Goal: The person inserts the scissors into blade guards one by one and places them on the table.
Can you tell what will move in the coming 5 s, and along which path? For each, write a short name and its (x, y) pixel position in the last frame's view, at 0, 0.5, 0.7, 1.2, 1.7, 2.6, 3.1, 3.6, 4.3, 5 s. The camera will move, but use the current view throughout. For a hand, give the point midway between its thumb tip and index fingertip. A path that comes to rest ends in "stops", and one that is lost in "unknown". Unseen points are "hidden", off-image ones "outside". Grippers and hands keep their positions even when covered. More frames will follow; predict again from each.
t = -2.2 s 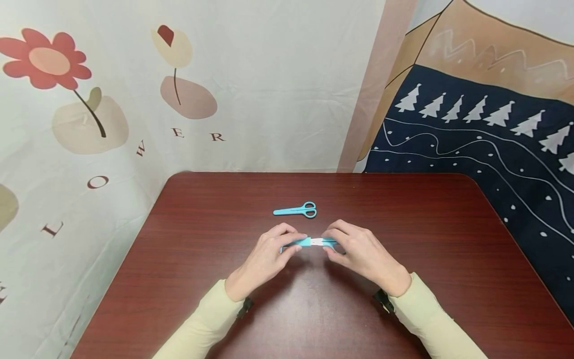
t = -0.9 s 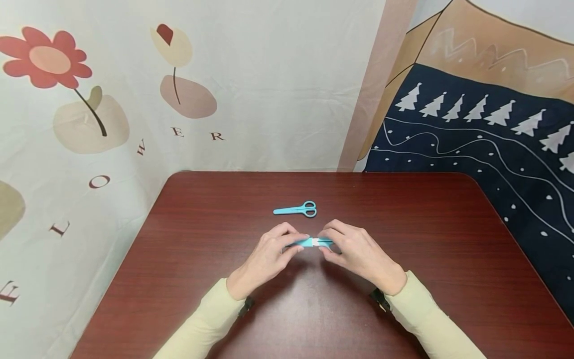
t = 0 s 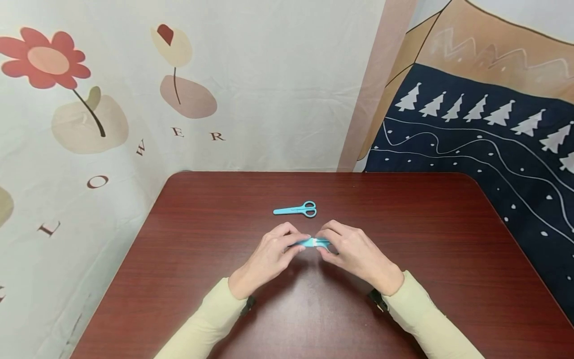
light blue scissors: (318, 242) (318, 243) (318, 243) (316, 242) (314, 243) (312, 239) (299, 222) (301, 225) stops
light blue blade guard: (304, 243) (305, 243) (305, 243) (303, 242) (301, 243) (292, 240) (282, 222) (285, 224) stops
left hand: (299, 245) (300, 244) (301, 244) (301, 244) (299, 246) (291, 242) (277, 224) (281, 225) stops
right hand: (311, 246) (309, 245) (309, 246) (307, 246) (305, 246) (306, 243) (324, 237) unknown

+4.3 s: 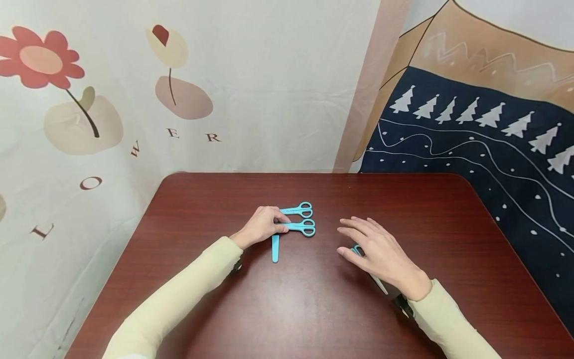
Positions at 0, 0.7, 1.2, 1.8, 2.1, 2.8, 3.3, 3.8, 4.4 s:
light blue scissors: (360, 253) (360, 253) (360, 253) (360, 253) (360, 253) (366, 269) (353, 274) (359, 276) (362, 268)
left hand: (282, 228) (282, 227) (275, 230) (267, 240) (271, 245) (269, 246) (267, 247) (269, 245) (277, 248)
right hand: (331, 242) (334, 243) (345, 249) (355, 254) (356, 256) (352, 262) (337, 273) (348, 277) (351, 270)

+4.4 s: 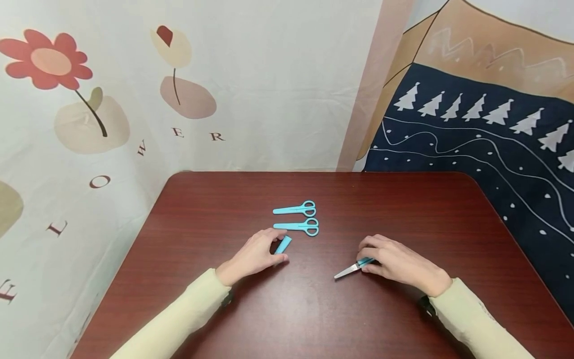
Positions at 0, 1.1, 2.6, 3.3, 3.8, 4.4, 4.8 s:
light blue scissors: (359, 265) (360, 260) (337, 242) (325, 241) (324, 245) (320, 245) (317, 244)
right hand: (354, 269) (356, 264) (334, 245) (325, 247) (322, 250) (318, 250) (317, 249)

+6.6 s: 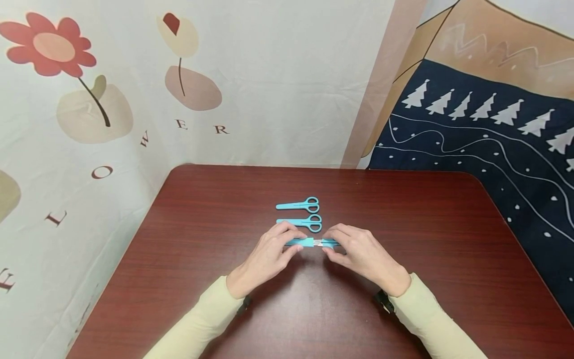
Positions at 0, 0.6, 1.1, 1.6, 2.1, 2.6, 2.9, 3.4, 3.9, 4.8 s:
left hand: (297, 245) (298, 245) (299, 246) (300, 246) (300, 247) (301, 246) (302, 246) (303, 246) (302, 248) (269, 228)

